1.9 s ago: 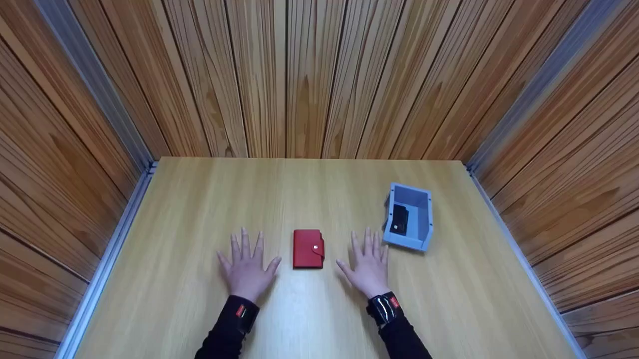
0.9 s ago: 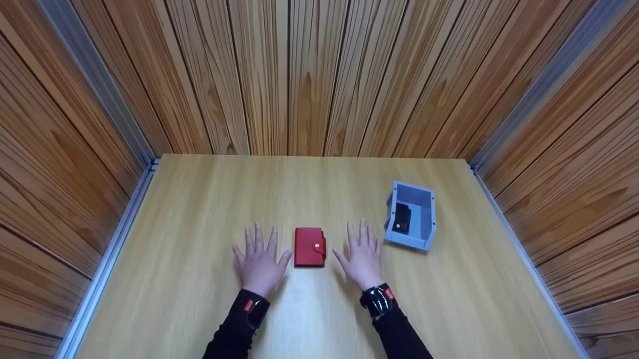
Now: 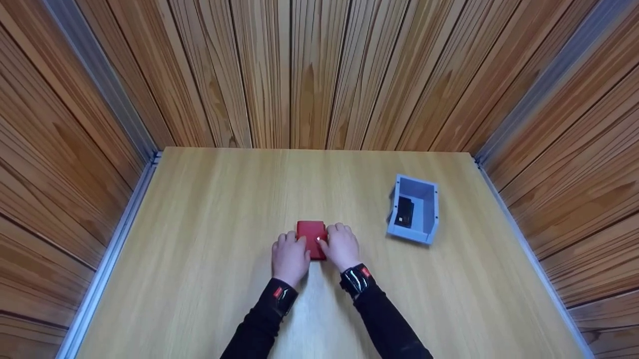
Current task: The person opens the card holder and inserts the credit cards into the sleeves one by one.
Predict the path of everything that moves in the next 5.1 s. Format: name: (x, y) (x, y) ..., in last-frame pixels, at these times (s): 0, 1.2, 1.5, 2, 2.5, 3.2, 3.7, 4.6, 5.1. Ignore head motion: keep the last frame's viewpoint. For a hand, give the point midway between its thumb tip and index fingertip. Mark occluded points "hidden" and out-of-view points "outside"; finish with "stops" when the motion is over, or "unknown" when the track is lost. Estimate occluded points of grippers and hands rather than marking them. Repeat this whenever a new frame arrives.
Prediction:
right hand: (329, 238) (325, 238) (325, 238) (326, 238) (328, 238) (328, 237) (331, 239) (344, 239) (345, 240)

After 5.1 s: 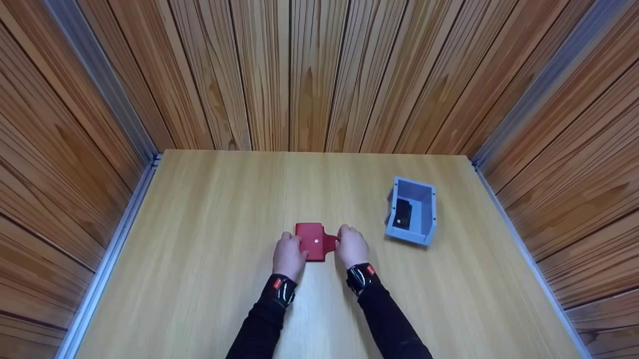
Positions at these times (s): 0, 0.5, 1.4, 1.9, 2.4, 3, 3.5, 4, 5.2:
red card holder: (310, 241) (311, 242) (311, 241) (311, 242) (310, 240) (310, 240) (309, 241) (304, 241) (298, 243)
left hand: (309, 248) (309, 248) (327, 253) (326, 253) (325, 250) (314, 245) (298, 239) (285, 238) (275, 247)

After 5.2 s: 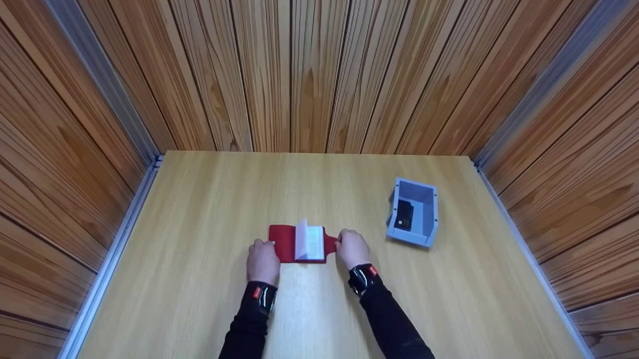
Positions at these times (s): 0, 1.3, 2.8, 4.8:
right hand: (344, 244) (301, 251) (295, 257) (321, 242)

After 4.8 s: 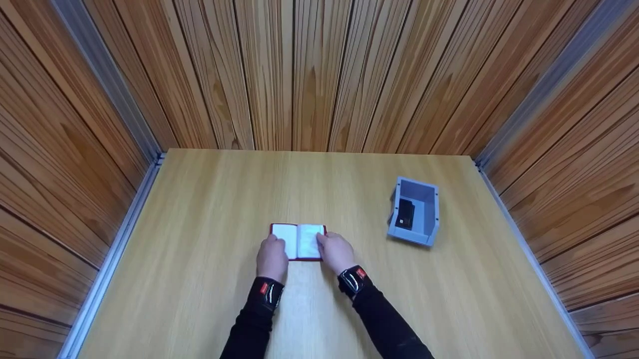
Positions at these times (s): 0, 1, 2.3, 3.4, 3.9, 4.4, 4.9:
right hand: (322, 241) (310, 248) (308, 246) (315, 249) stops

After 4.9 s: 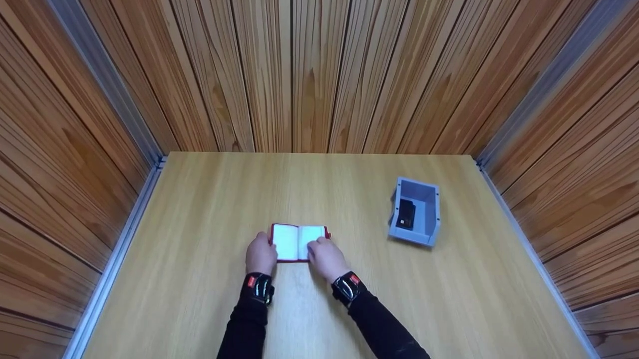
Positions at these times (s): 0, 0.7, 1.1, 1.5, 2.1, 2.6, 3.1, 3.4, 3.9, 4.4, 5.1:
black credit card: (406, 215) (406, 215) (406, 215) (406, 215) (406, 215) (406, 210) (406, 210) (407, 210) (405, 207) (405, 207) (401, 201)
right hand: (314, 253) (323, 243) (388, 221) (414, 220) (411, 219) (408, 222) (407, 221) (408, 220) (415, 211) stops

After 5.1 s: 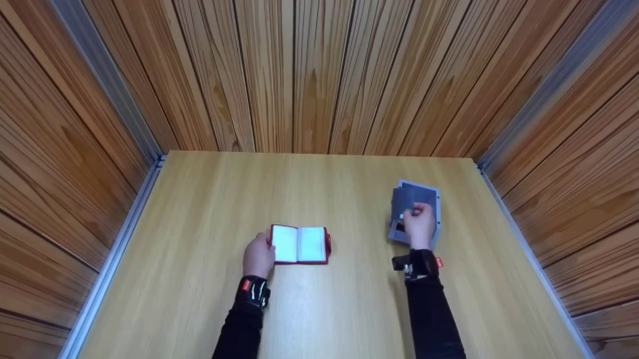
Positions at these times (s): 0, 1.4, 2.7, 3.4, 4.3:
black credit card: (402, 204) (305, 242) (300, 242) (296, 244) (287, 243)
right hand: (416, 210) (316, 241) (312, 241) (309, 243) (301, 242)

